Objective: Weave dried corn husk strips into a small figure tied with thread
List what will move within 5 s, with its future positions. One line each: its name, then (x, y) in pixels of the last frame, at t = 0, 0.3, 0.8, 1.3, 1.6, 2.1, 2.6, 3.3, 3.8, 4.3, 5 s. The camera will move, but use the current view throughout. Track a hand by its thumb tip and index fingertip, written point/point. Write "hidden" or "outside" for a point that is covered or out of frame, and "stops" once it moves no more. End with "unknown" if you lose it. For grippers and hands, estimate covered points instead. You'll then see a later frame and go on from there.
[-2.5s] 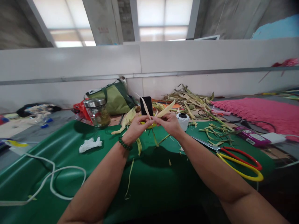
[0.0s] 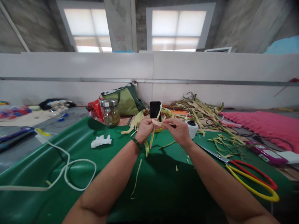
corn husk strip figure: (156, 123) (159, 123) (154, 124) (160, 124) (163, 124) (157, 122) (163, 123) (162, 121) (162, 122) (160, 124) (160, 125)
left hand: (161, 121)/(161, 121) (166, 128)/(163, 125) (159, 120)/(158, 121) (164, 123)/(163, 124) (167, 123)/(165, 128) (159, 120)/(157, 121) (168, 126)/(163, 129) (165, 121)/(161, 128) (166, 125)/(161, 131) (163, 127)/(160, 131) (161, 129)/(159, 133)
right hand: (163, 123)/(161, 123) (164, 123)/(162, 124) (158, 130)/(154, 131) (162, 122)/(164, 127) (165, 119)/(170, 126) (166, 130)/(160, 125) (162, 123)/(164, 126) (166, 121)/(167, 124) (164, 124)/(165, 127) (163, 125)/(161, 126) (162, 127)/(161, 129)

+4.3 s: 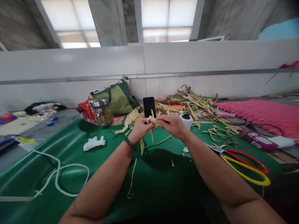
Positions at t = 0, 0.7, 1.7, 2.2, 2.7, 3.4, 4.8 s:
corn husk strip figure: (153, 121) (153, 122) (153, 123) (154, 122) (154, 122) (159, 129) (149, 121)
left hand: (157, 124)/(153, 128) (155, 126)/(152, 130) (152, 127)/(154, 127) (155, 125)/(151, 129) (155, 125)/(152, 111) (164, 133)/(161, 138) (156, 118)/(152, 120)
right hand: (156, 121)/(155, 123) (155, 124)/(155, 126) (154, 125)/(153, 125) (154, 122)/(155, 121) (157, 124)/(152, 118) (162, 115)/(159, 115) (166, 110)/(168, 115)

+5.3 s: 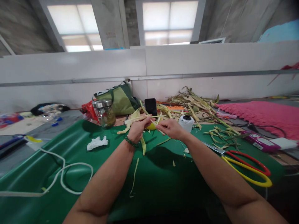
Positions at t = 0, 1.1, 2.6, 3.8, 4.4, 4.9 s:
corn husk strip figure: (149, 118) (158, 124) (158, 122) (158, 121) (156, 124) (151, 120)
left hand: (153, 115)/(152, 117) (161, 120)/(160, 122) (160, 122)/(158, 126) (145, 109)/(153, 113) (159, 123)/(156, 129) (157, 121)/(154, 121)
right hand: (155, 126)/(163, 134) (162, 114)/(163, 121) (156, 126)/(159, 125) (160, 122)/(159, 121) (157, 124)/(158, 125) (154, 126)/(159, 132)

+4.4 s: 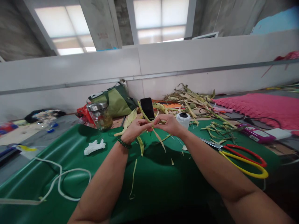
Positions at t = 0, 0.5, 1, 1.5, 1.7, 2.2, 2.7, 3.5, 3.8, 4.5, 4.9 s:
corn husk strip figure: (152, 124) (147, 120) (146, 120) (145, 120) (146, 120) (155, 123) (155, 126) (153, 124) (153, 123) (154, 125) (149, 123)
left hand: (155, 122)/(152, 128) (153, 121)/(150, 121) (151, 118)/(149, 122) unknown
right hand: (153, 124)/(155, 124) (151, 126)/(156, 132) (149, 126)/(155, 133) (149, 126)/(154, 133) (150, 126)/(156, 132) (155, 115)/(157, 118) (156, 116)/(160, 121) (164, 106)/(163, 114) (156, 123)/(159, 127) (150, 128)/(152, 123) (153, 121)/(154, 121)

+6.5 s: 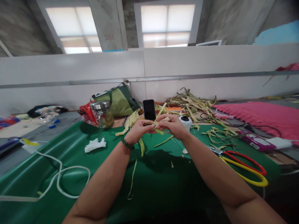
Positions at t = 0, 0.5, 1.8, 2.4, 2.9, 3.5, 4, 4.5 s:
corn husk strip figure: (156, 123) (158, 126) (153, 123) (153, 123) (153, 125) (152, 125) (154, 127) (158, 131)
left hand: (158, 126)/(157, 125) (161, 131)/(160, 130) (157, 123)/(153, 126) (155, 127)/(151, 124) (150, 127)/(150, 123) (154, 128)/(147, 109) (158, 133)/(156, 113) (166, 139)/(166, 138)
right hand: (157, 123)/(156, 121) (159, 121)/(161, 118) (154, 125)/(155, 129) (156, 123)/(151, 124) (157, 127)/(160, 131) (154, 125)/(154, 124) (156, 126)/(155, 128) (159, 118)/(158, 118)

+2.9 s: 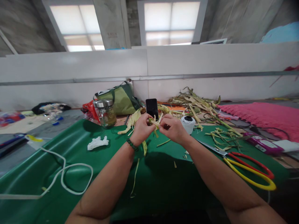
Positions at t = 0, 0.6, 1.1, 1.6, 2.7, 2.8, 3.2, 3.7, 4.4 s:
corn husk strip figure: (156, 124) (155, 125) (157, 126) (161, 130) (158, 122) (156, 122) (150, 116) (143, 114) (160, 121)
left hand: (153, 126)/(153, 122) (156, 127)/(150, 108) (161, 132)/(159, 112) (169, 138)/(169, 138) (164, 123)/(160, 129) (162, 121)/(159, 128) (157, 116)/(157, 117) (149, 112)/(147, 113) (163, 121)/(158, 123)
right hand: (160, 126)/(163, 130) (157, 125)/(157, 123) (159, 125)/(158, 127) (163, 117)/(161, 117) (162, 124)/(165, 128) (164, 122)/(166, 126) (164, 115)/(166, 121) (155, 134)/(161, 140) (157, 124)/(157, 123)

